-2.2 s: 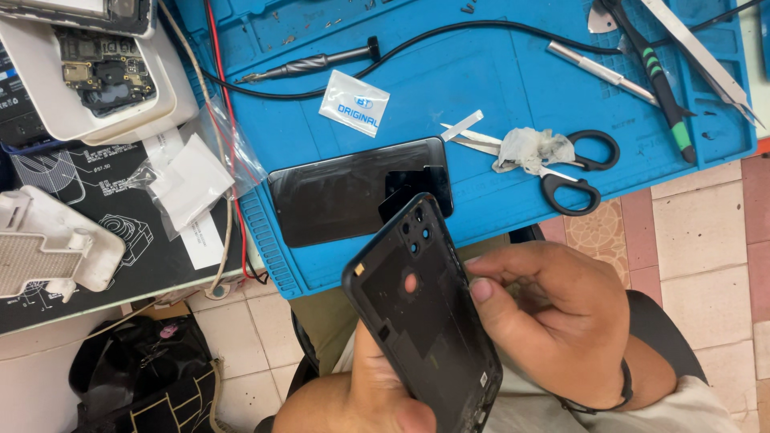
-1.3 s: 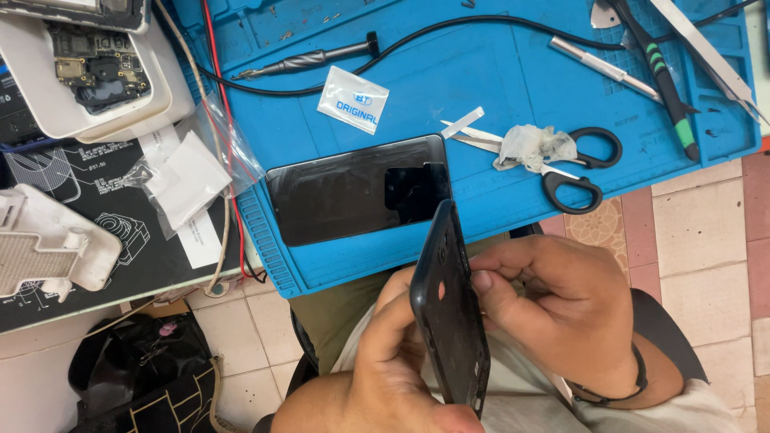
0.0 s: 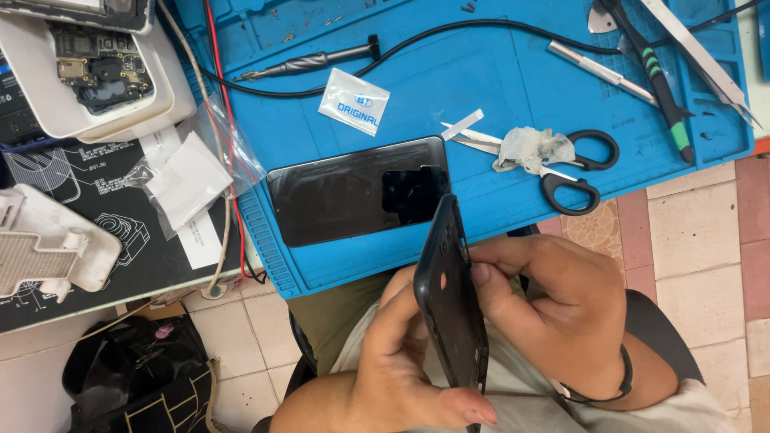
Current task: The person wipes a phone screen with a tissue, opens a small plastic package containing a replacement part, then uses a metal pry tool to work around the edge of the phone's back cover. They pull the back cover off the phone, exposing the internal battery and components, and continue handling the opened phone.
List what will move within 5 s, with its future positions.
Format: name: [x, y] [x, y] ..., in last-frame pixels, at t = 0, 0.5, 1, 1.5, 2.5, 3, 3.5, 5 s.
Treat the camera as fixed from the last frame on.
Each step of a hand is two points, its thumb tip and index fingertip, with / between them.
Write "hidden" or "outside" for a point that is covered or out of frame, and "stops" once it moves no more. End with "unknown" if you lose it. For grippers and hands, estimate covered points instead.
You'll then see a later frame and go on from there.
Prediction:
black phone back cover: [451, 307] [457, 306] [481, 307] [440, 316] [446, 300] [450, 298] [467, 295] [435, 317]
left hand: [479, 423]/[445, 275] [489, 428]/[447, 275] [504, 431]/[453, 296] [437, 426]/[431, 279] [441, 417]/[439, 262] [438, 415]/[441, 260] [486, 431]/[443, 278] [453, 426]/[425, 279]
right hand: [482, 267]/[484, 246] [478, 266]/[481, 246] [479, 270]/[490, 254] [484, 283]/[483, 261] [497, 292]/[478, 255] [493, 297]/[476, 251] [493, 277]/[506, 209] [464, 272]/[463, 256]

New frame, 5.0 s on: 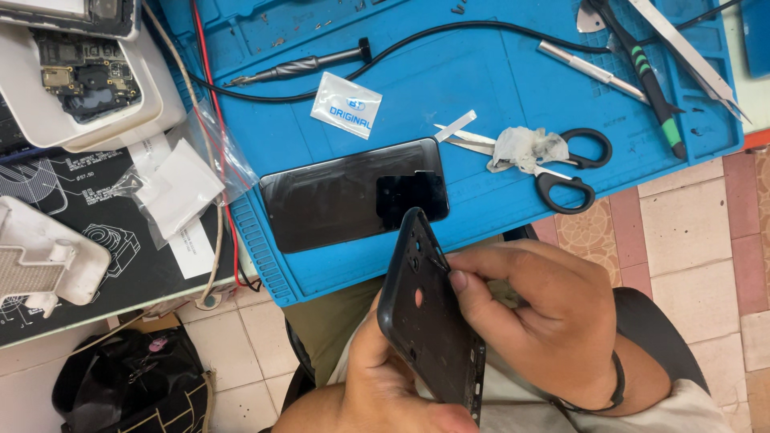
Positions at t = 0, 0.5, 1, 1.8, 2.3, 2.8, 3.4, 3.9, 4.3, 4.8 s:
black phone back cover: [433, 321] [437, 320] [438, 318] [432, 317] [441, 312] [444, 307] [450, 309] [453, 315] stops
left hand: [455, 432]/[423, 283] outside/[422, 294] outside/[424, 302] outside/[423, 287] [475, 430]/[426, 295] [477, 427]/[433, 281] [484, 420]/[444, 283] [486, 431]/[441, 305] stops
right hand: [462, 274]/[460, 257] [461, 274]/[461, 255] [459, 275]/[458, 261] [463, 273]/[461, 255] [460, 268]/[463, 258] [464, 257]/[467, 242] [461, 242]/[466, 235] [466, 254]/[467, 246] stops

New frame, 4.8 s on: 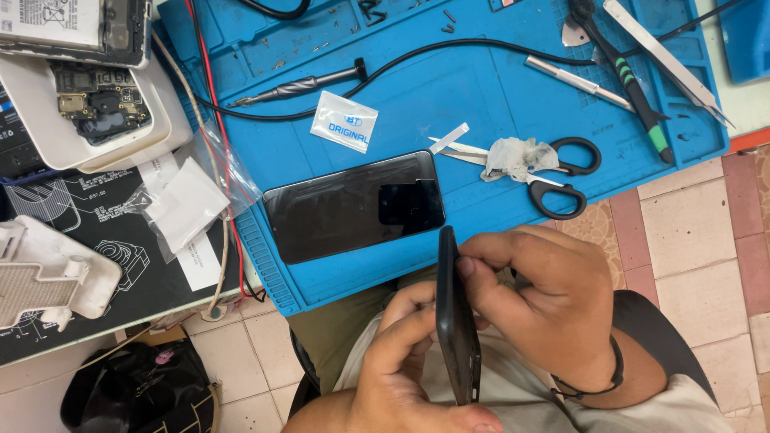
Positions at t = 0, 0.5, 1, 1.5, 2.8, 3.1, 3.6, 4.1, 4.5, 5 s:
black phone back cover: [457, 322] [452, 322] [462, 325] [421, 317] [435, 297] [435, 298] [429, 288] [419, 292] [411, 300] [401, 302]
left hand: outside/[443, 313] [480, 430]/[451, 299] outside/[448, 315] [412, 420]/[413, 274] [470, 408]/[420, 277] [470, 410]/[420, 281] [476, 395]/[413, 278] [466, 395]/[407, 289] [455, 412]/[398, 290] [403, 417]/[391, 268]
right hand: [468, 262]/[469, 254] [469, 261]/[469, 252] [471, 263]/[471, 251] [472, 259]/[471, 233] [445, 263]/[448, 253] [451, 264]/[451, 255] [428, 263]/[434, 251] [429, 266]/[433, 252] [428, 267]/[434, 256] [428, 270]/[435, 260]

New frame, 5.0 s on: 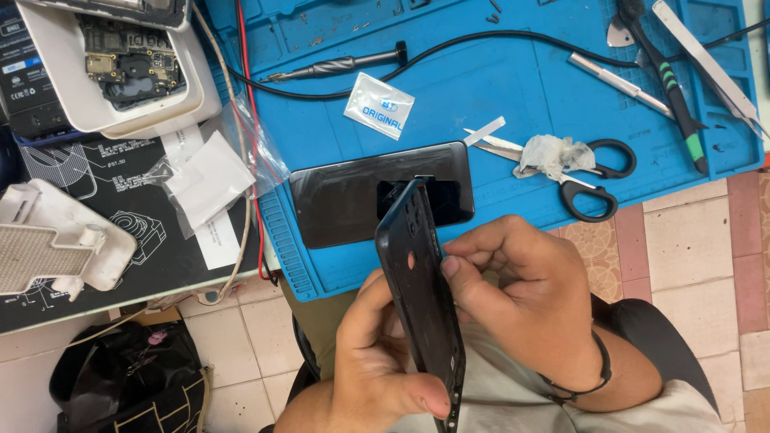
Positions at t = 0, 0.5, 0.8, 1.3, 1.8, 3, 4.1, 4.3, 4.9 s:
black phone back cover: [423, 295] [443, 295] [444, 294] [447, 297] [427, 296] [362, 292] [244, 307] [268, 285] [394, 210]
black smartphone body with exposed battery: [381, 195] [381, 195] [381, 195] [381, 195] [381, 195] [381, 195] [381, 196] [435, 165] [486, 144]
left hand: [427, 410]/[413, 260] [477, 414]/[428, 273] [484, 402]/[431, 280] [490, 402]/[439, 280] [456, 394]/[420, 260] [299, 288]/[388, 248] [200, 339]/[241, 253] [240, 313]/[251, 230] [389, 246]/[372, 159]
right hand: [451, 264]/[458, 254] [453, 259]/[466, 253] [454, 257]/[469, 251] [459, 258]/[469, 254] [457, 262]/[464, 225] [446, 284]/[416, 289] [423, 239]/[375, 168] [467, 199]/[421, 132] [511, 173]/[477, 131]

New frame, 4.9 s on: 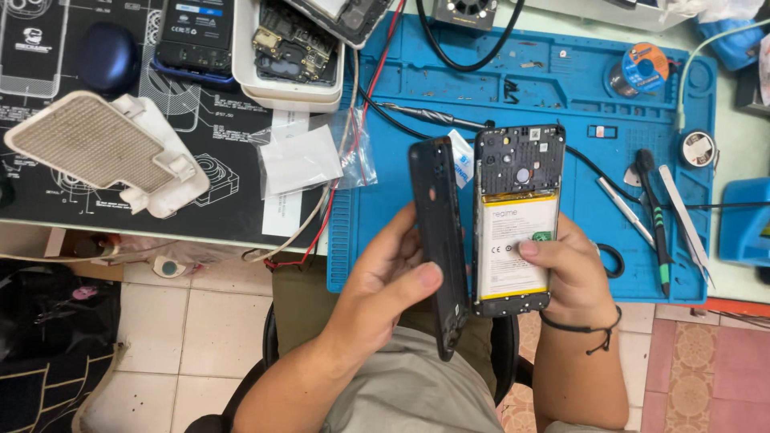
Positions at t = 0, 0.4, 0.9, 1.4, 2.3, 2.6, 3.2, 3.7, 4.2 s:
black phone back cover: [439, 244] [468, 231] [470, 244] [467, 247] [450, 242] [426, 233] [421, 236] [432, 237] [435, 242]
black smartphone body with exposed battery: [517, 220] [510, 228] [498, 247] [495, 252] [481, 241] [451, 234] [454, 233] [458, 240] [459, 247]
left hand: [431, 271]/[430, 198] [486, 275]/[455, 196] [489, 301]/[464, 207] [483, 310]/[456, 207] [468, 298]/[433, 199] [455, 275]/[409, 191] [453, 292]/[405, 196] [464, 299]/[416, 198] [465, 306]/[424, 204]
right hand: [525, 249]/[506, 207] [526, 241]/[487, 206] [500, 266]/[470, 227] [503, 250]/[471, 213] [496, 240]/[475, 204] [473, 254]/[463, 214] [465, 314]/[473, 230] [466, 320]/[475, 237] [460, 320]/[466, 235]

